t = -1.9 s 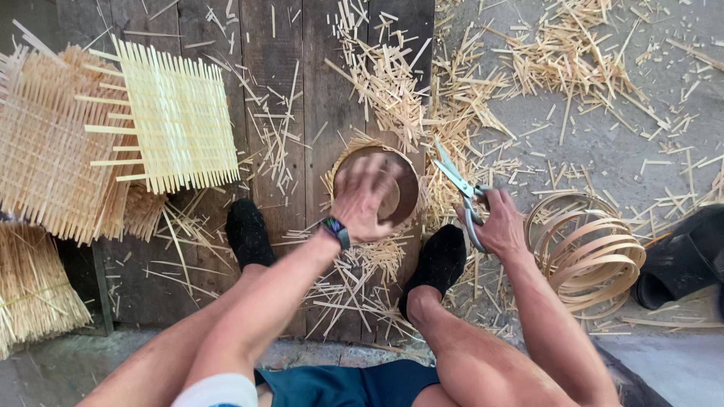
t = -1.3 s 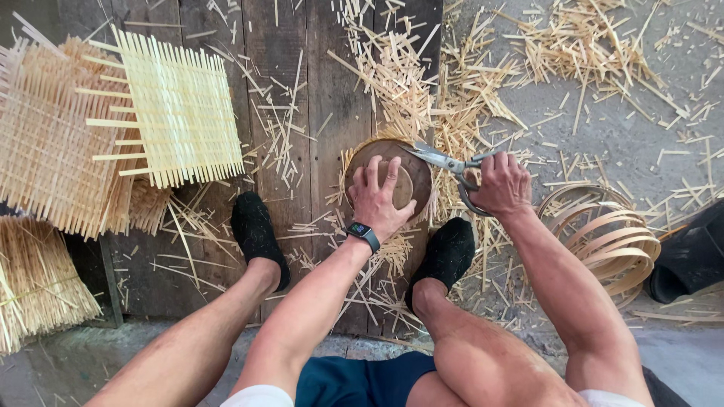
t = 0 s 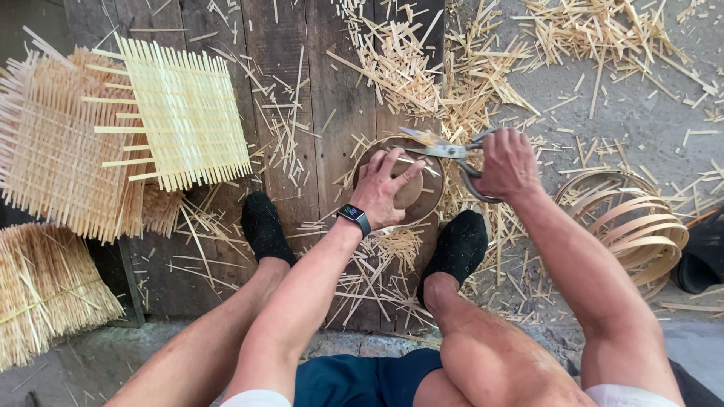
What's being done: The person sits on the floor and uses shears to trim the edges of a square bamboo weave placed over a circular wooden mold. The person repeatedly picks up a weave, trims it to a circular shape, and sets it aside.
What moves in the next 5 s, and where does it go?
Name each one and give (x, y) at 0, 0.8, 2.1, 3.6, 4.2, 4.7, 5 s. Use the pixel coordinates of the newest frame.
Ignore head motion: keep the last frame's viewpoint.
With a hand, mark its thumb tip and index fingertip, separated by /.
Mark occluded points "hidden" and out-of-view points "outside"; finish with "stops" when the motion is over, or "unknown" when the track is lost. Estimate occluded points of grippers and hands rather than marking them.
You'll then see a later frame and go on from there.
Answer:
metal shears: (455, 151) (467, 151) (460, 160) (519, 139) stops
round wooden mold: (399, 182) (382, 180) (387, 177) (403, 199) (399, 196) (398, 185) (399, 184)
round rimmed bamboo weave: (398, 181) (383, 178) (387, 176) (402, 190) (397, 193) (397, 186) (397, 184)
left hand: (398, 213)/(424, 163) (413, 196)/(378, 143) (414, 201)/(398, 151) (407, 150)/(397, 150) (358, 198)/(358, 197) (369, 212)/(373, 208) (376, 211)/(378, 209)
right hand: (474, 166)/(499, 148) (475, 170)/(504, 151) (475, 175)/(490, 159) (438, 180)/(442, 181) (440, 198)/(445, 189) (430, 205)/(430, 209) (428, 203)/(427, 205)

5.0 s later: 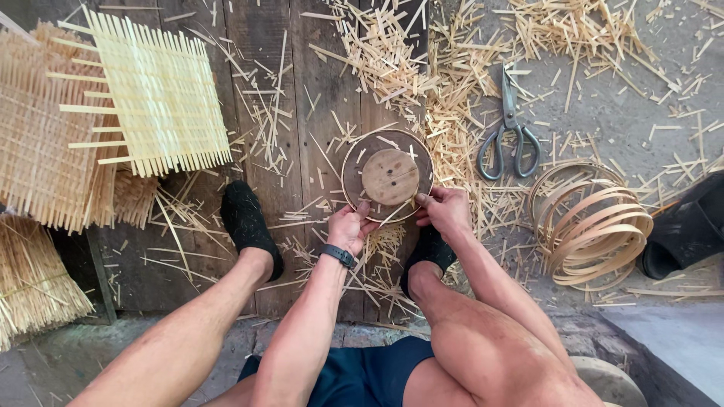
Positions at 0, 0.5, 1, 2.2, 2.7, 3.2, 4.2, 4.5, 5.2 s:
round wooden mold: (389, 176) (403, 187) (411, 177) (436, 191) (383, 160) hidden hidden hidden hidden
round rimmed bamboo weave: (387, 176) (393, 174) (404, 164) hidden hidden hidden hidden hidden hidden
pale square bamboo weave: (158, 94) (158, 94) (158, 94) (158, 94) (161, 100) (369, 165) (376, 160) (377, 158) (400, 164)
left hand: (365, 204)/(367, 202) (385, 197)/(380, 166) (392, 179)/(382, 156) (398, 179)/(405, 192) (217, 154)/(194, 174) (319, 170)/(320, 164) (373, 204)/(375, 212) (368, 205)/(369, 207) (406, 213)/(407, 219)
right hand: (418, 196)/(417, 198) (396, 193)/(412, 174) (402, 183)/(395, 185) (469, 194)/(441, 181) (418, 191)/(411, 192) (481, 152)/(450, 156) (422, 163)/(433, 151) (418, 160)/(428, 144) (587, 247)/(591, 250)

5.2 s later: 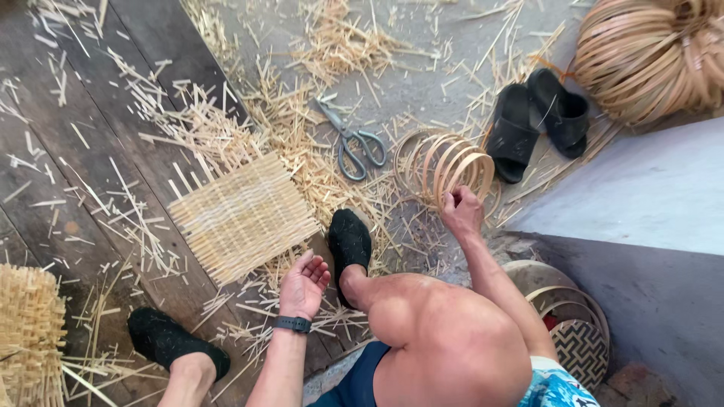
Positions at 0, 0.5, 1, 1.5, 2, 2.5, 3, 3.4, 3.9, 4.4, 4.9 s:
thin bamboo hoop: (466, 181) (459, 174) (329, 235) (280, 278) (219, 224) (218, 243) (212, 227) (251, 211) (256, 214) (256, 216) (263, 215)
left hand: (306, 255)/(311, 259) (295, 228)/(297, 226) (234, 211)/(251, 205) (121, 215)/(211, 231) (103, 209)/(142, 213) (121, 212)/(121, 258) (113, 210)/(122, 255) (190, 221)/(185, 216) (220, 240)/(208, 224) (222, 241)/(212, 231) (224, 235)/(215, 233)
right hand: (447, 195)/(452, 195) (470, 152)/(481, 160) (300, 212)/(278, 181) (192, 273)/(188, 256) (223, 168)/(222, 148) (231, 179)/(245, 211) (250, 155)/(285, 190) (289, 173)/(290, 166) (293, 195)/(293, 186) (288, 193)/(289, 185) (298, 192)/(301, 185)

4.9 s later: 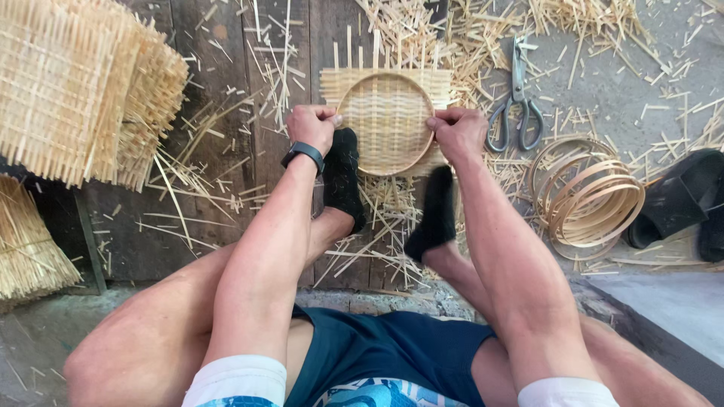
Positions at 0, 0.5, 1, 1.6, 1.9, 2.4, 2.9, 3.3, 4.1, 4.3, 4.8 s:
metal shears: (518, 97) (518, 97) (518, 97) (518, 97) (518, 97) (518, 97) (518, 97) (518, 97) (518, 97) (500, 102) (503, 163)
round wooden mold: hidden hidden hidden hidden hidden hidden hidden (444, 103) (346, 113) (351, 122) (389, 130)
pale square bamboo weave: (386, 122) (386, 122) (397, 100) (389, 101) (403, 102) (411, 121) (405, 125) (466, 77) (371, 118) (377, 127) (421, 123)
thin bamboo hoop: (385, 123) (386, 125) (398, 118) (392, 123) (398, 119) (390, 127) (381, 122) (419, 68) (346, 113) (350, 122) (388, 131)
left hand: (339, 118)/(332, 111) (338, 112)/(334, 106) (384, 76)/(388, 73) (386, 69)/(388, 74) (394, 69)/(385, 80) (378, 68)/(364, 88) (364, 56)/(350, 76) (414, 87)/(395, 67) (362, 126)/(328, 78) (366, 132)/(338, 88) (405, 147)/(404, 93)
right hand: (432, 123)/(439, 117) (417, 106)/(438, 85) (364, 163)/(360, 125) (402, 71)/(397, 70) (426, 73)/(427, 57) (409, 59)/(414, 87) (420, 58)/(428, 64) (642, 60)/(635, 70) (469, 143)/(496, 137) (465, 149)/(487, 140) (475, 169)/(482, 177)

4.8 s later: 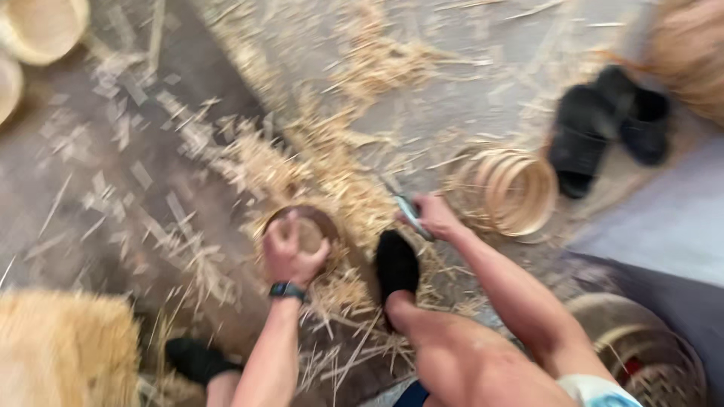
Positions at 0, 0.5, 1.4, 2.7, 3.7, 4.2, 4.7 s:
metal shears: (407, 208) (372, 221) (361, 207) (348, 201) (357, 199) (355, 198) (348, 201)
round wooden mold: (301, 237) (299, 231) (302, 237) (300, 245) (283, 251) stops
left hand: (325, 239)/(294, 205) (334, 224)/(275, 219) (340, 242)/(299, 210) (331, 266)/(321, 220) (332, 254)/(283, 222) (329, 248)/(274, 229) (329, 263)/(305, 221)
right hand: (398, 217)/(412, 217) (383, 242)/(398, 217) (381, 217)/(392, 199) (375, 202)/(381, 184) (375, 206)/(389, 187) (375, 200)/(383, 182) (365, 209)/(373, 184)

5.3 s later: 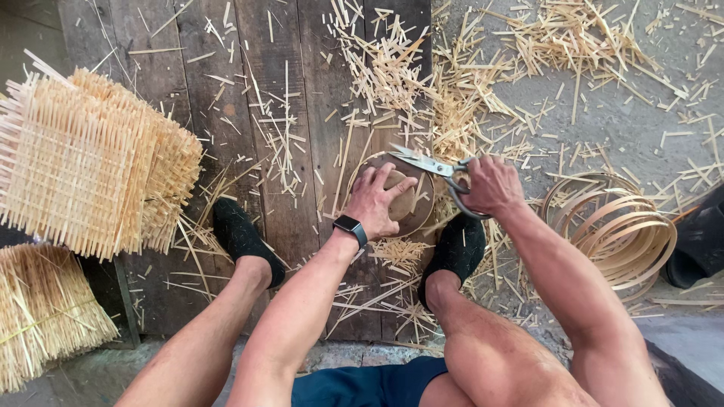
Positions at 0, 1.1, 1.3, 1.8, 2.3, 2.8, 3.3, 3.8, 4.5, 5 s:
metal shears: (443, 170) (523, 130) (528, 126) stops
round wooden mold: (391, 194) (387, 183) (408, 188) (408, 188) (408, 188) (444, 178) (439, 186) (430, 180) (489, 236) (498, 230)
pale square bamboo weave: (391, 194) (379, 183) (389, 189) (407, 183) (403, 183) (418, 169) (415, 172) (406, 164) (416, 180) (419, 172)
thin bamboo hoop: (391, 194) (379, 183) (389, 189) (407, 183) (403, 183) (418, 169) (415, 172) (406, 164) (416, 180) (419, 172)
left hand: (392, 227)/(415, 180) (364, 152)/(346, 143) (385, 147)/(381, 145) (412, 138)/(410, 138) (369, 170)/(363, 166) (383, 187)/(388, 181) (404, 200)/(401, 197) (399, 197)/(394, 201) (402, 178)/(402, 157) (403, 180)/(400, 150)
right hand: (455, 188)/(478, 169) (515, 154)/(540, 157) (461, 179)/(476, 165) (440, 174)/(447, 173) (437, 193)/(438, 191) (451, 195)/(446, 195) (449, 192)/(448, 197) (443, 191)/(443, 184) (422, 194)/(418, 163) (424, 190)/(459, 137)

